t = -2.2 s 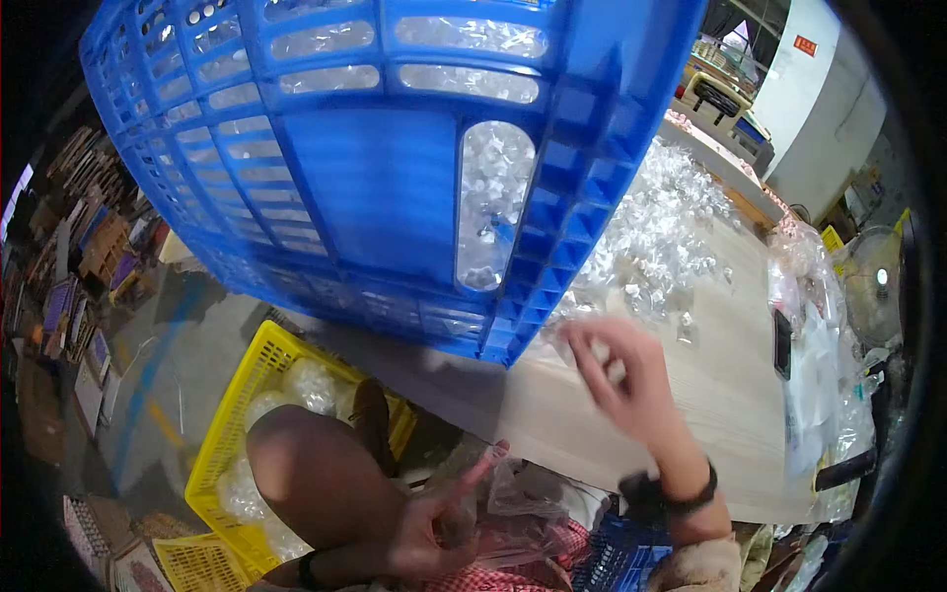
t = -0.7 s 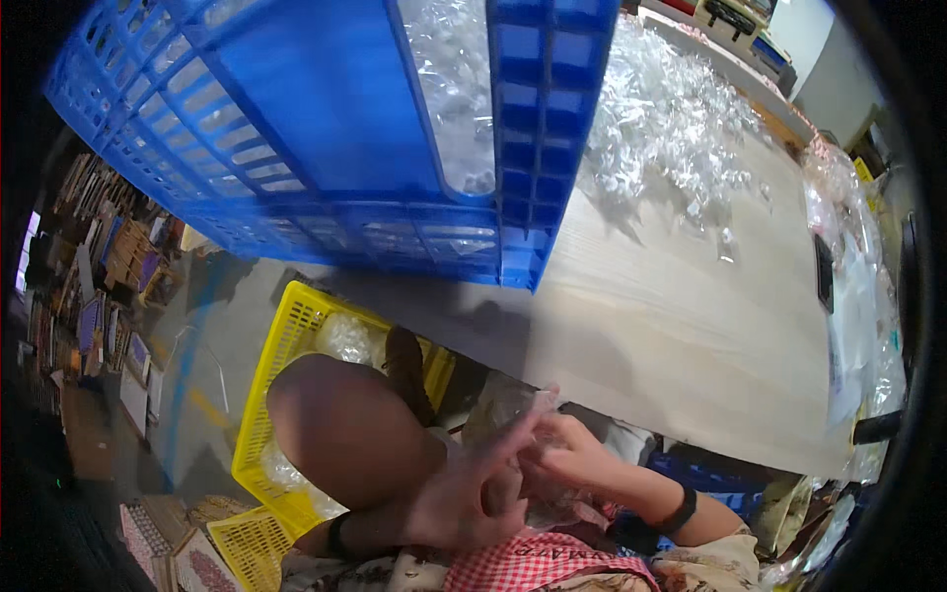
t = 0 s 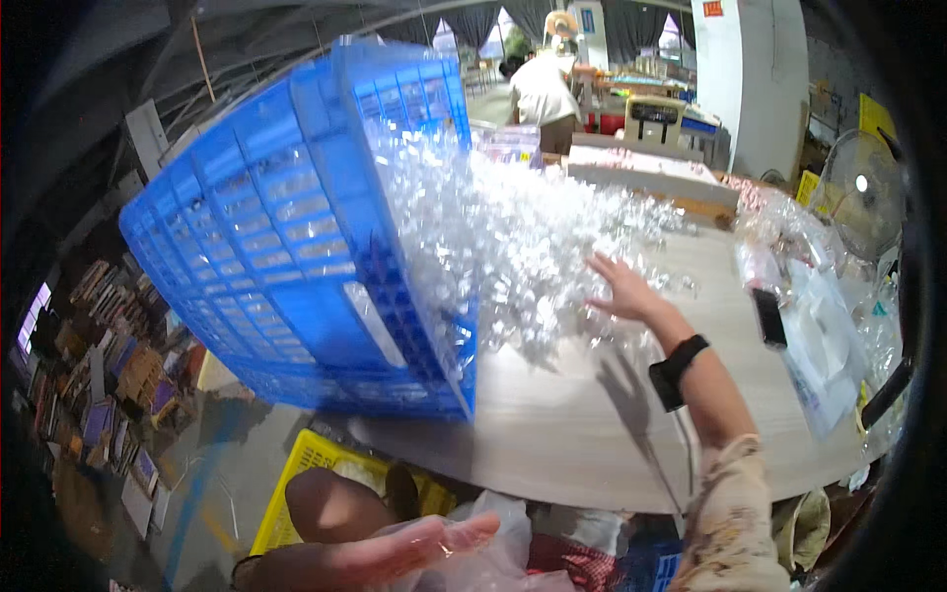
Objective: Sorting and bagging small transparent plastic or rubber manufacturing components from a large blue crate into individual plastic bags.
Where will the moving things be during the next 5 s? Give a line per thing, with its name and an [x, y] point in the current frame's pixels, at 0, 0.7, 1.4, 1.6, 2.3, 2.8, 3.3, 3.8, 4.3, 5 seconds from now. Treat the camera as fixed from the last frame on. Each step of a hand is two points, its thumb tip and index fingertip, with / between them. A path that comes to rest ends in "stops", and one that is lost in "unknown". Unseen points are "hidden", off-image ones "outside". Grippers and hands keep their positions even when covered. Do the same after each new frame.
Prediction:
large clear plastic bag: [476, 551] [568, 409] [542, 420] [541, 416] [530, 410] [516, 405] [528, 398] [531, 377] [531, 372] [558, 396]
handful of clear-wrapped components: hidden [711, 375] [730, 344] [741, 344] [717, 292] [677, 299] [683, 442] hidden hidden hidden
handful of clear-wrapped components: hidden hidden hidden hidden hidden hidden hidden hidden [681, 309] [711, 353]
left hand: outside/[399, 560] [478, 452]/[486, 338] [452, 472]/[477, 390] [456, 471]/[489, 379] [465, 473]/[485, 381] [472, 479]/[494, 391] [483, 490]/[498, 381] [472, 454]/[470, 338] [468, 454]/[442, 348] [466, 452]/[459, 338]
right hand: [588, 303]/[584, 263] [734, 372]/[741, 326] [746, 346]/[741, 323] [756, 332]/[738, 315] [704, 276]/[709, 279] [675, 301]/[674, 291] [681, 419]/[632, 417] [620, 267]/[599, 246] [661, 337]/[656, 312] [726, 368]/[718, 336]

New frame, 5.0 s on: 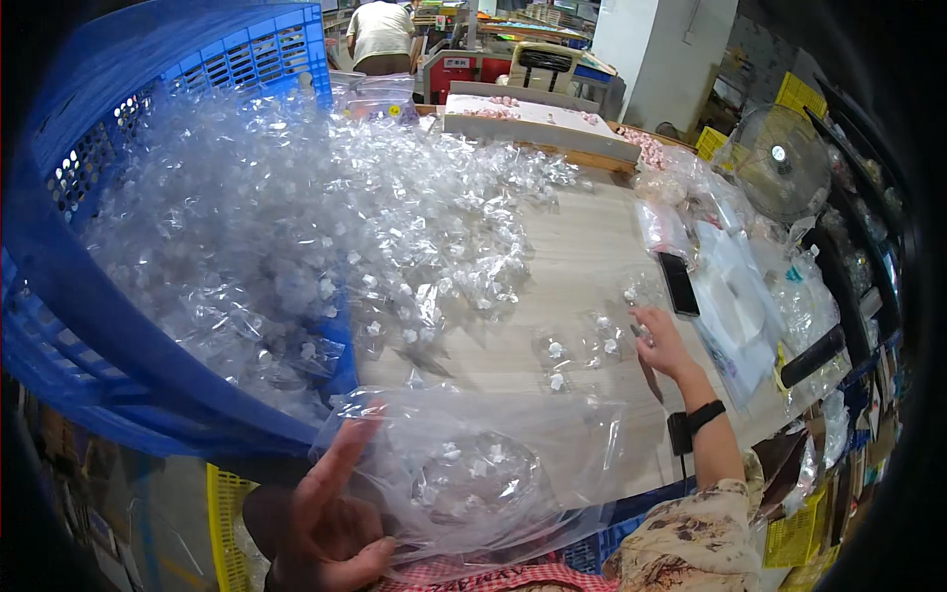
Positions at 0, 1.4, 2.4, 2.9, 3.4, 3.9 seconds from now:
large clear plastic bag: [481, 474] [442, 479] [447, 452] [485, 460] stops
handful of clear-wrapped components: [626, 329] [678, 413] hidden hidden hidden hidden
handful of clear-wrapped components: hidden hidden [590, 298] [607, 304] [599, 295] [612, 296]
left hand: [389, 537]/[344, 432] [415, 564]/[363, 487] [407, 558]/[363, 451] [392, 545]/[354, 437] [389, 533]/[355, 424] [392, 541]/[362, 432]
right hand: [643, 344]/[632, 311] [667, 385]/[656, 375] [593, 289]/[592, 263] [609, 331]/[616, 305] [617, 312]/[610, 294] [617, 292]/[618, 280]

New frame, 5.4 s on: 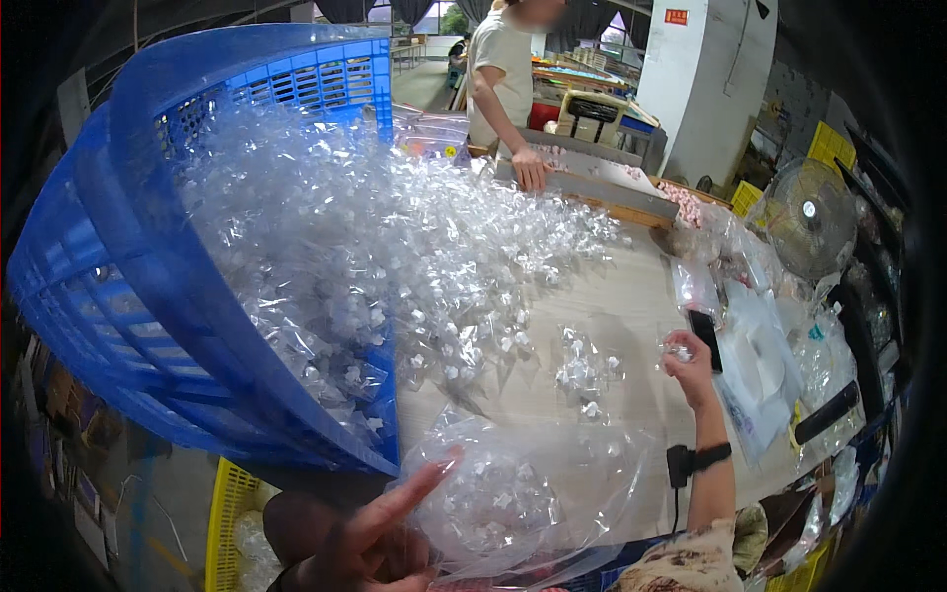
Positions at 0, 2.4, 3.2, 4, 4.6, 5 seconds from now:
large clear plastic bag: [503, 496] [436, 502] [442, 490] [434, 485] [416, 488] [413, 491]
handful of clear-wrapped components: [676, 352] [574, 565] hidden hidden hidden hidden
handful of clear-wrapped components: [584, 373] [584, 373] [573, 361] [557, 348] [466, 544] hidden
left hand: [427, 570]/[414, 478] outside/[380, 537] outside/[406, 531] outside/[427, 535] outside/[389, 527] [420, 581]/[392, 497]
right hand: [667, 359]/[668, 346] [593, 570]/[554, 544] [570, 387]/[568, 367] [549, 355]/[549, 346] [487, 570]/[450, 539] [472, 322]/[447, 281]

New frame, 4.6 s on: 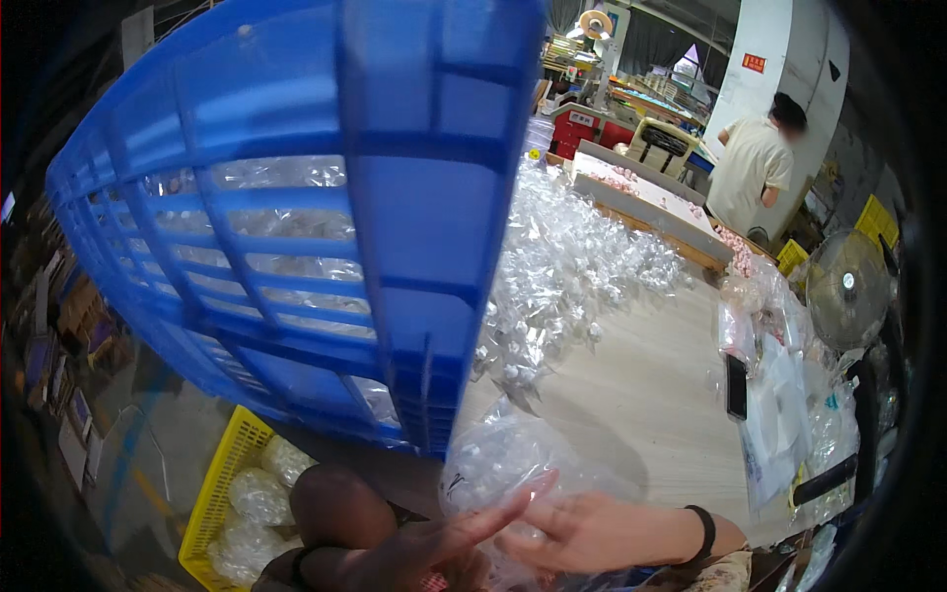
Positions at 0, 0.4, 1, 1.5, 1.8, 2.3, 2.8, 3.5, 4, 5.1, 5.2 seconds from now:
large clear plastic bag: [511, 474] [507, 477] [531, 485] [565, 501] [568, 496] [566, 492] [579, 496] [580, 495] [575, 489] [566, 489] [557, 490]
handful of clear-wrapped components: hidden hidden [653, 352] [697, 412] [696, 404] [710, 426] [729, 425] [729, 425] hidden hidden hidden
left hand: outside/[496, 510] [482, 568]/[500, 480] [467, 573]/[480, 486] [468, 581]/[509, 489] [452, 566]/[498, 467] [448, 566]/[486, 475] [456, 574]/[480, 447] [461, 576]/[519, 473] [473, 567]/[505, 475] [455, 580]/[485, 486] [447, 577]/[477, 484]
right hand: [534, 563]/[505, 530] [567, 325]/[551, 282] [610, 379]/[628, 345] [719, 408]/[731, 381] [688, 416]/[702, 385] [718, 408]/[735, 391] [749, 412]/[736, 397] [743, 411]/[741, 397] [702, 366]/[709, 351] [523, 559]/[491, 536] [508, 543]/[477, 516]

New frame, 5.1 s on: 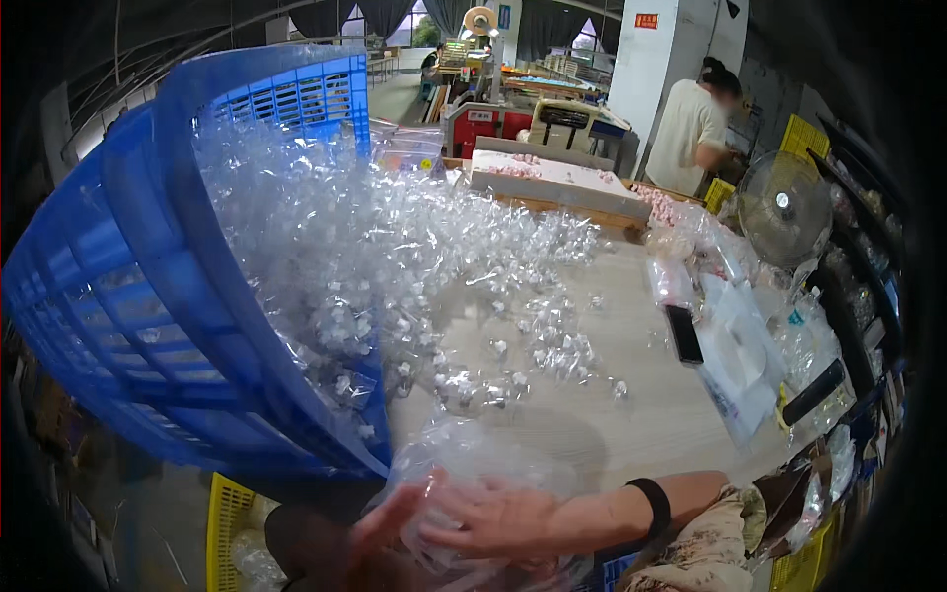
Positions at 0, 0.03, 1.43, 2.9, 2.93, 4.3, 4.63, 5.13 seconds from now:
large clear plastic bag: [476, 488] [467, 491] [487, 503] [446, 482] [444, 483] [494, 502] [498, 500] [478, 488]
handful of clear-wrapped components: [564, 355] [564, 355] [620, 371] hidden hidden hidden hidden hidden
handful of clear-wrapped components: hidden hidden hidden hidden hidden [641, 375] [651, 344] [534, 352]
left hand: [407, 591]/[381, 500] [400, 590]/[373, 499] [404, 581]/[381, 485] [397, 576]/[356, 491] [396, 571]/[357, 484] [410, 583]/[410, 484] outside/[421, 545] outside/[474, 570]
right hand: [486, 559]/[439, 545] [468, 547]/[421, 529] [671, 387]/[661, 356] [519, 308]/[510, 284] [522, 315]/[517, 286] [636, 387]/[636, 363] [650, 356]/[649, 334] [526, 357]/[526, 343]

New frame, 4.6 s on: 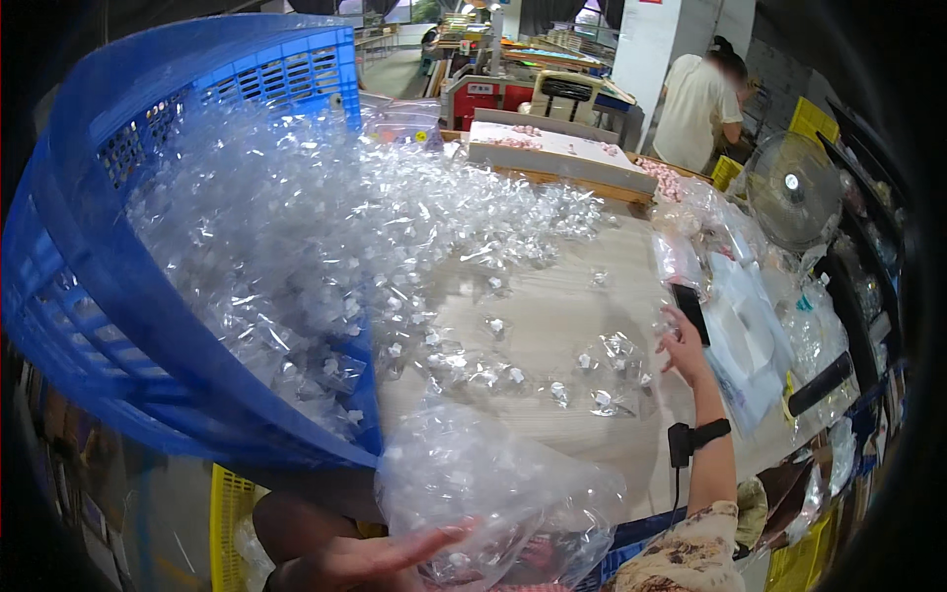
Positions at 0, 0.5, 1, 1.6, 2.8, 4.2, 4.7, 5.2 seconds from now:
large clear plastic bag: [491, 491] [473, 477] [469, 482] [463, 486] [460, 492] [438, 499] [391, 482] [397, 492]
handful of clear-wrapped components: [664, 329] [542, 332] [514, 346] [633, 340] hidden hidden hidden hidden
handful of clear-wrapped components: [611, 373] [611, 373] [611, 373] [611, 373] [611, 373] [656, 479] [484, 522] hidden
left hand: outside/[404, 538] outside/[463, 564] outside/[471, 578] outside/[425, 546] [384, 563]/[368, 499] outside/[372, 538] outside/[350, 567] outside/[421, 534]
right hand: [663, 340]/[662, 318] [534, 337]/[534, 322] [517, 370]/[503, 322] [600, 359]/[604, 328] [578, 536]/[540, 497] [614, 509]/[594, 495] [509, 579]/[441, 565] [467, 393]/[448, 359]

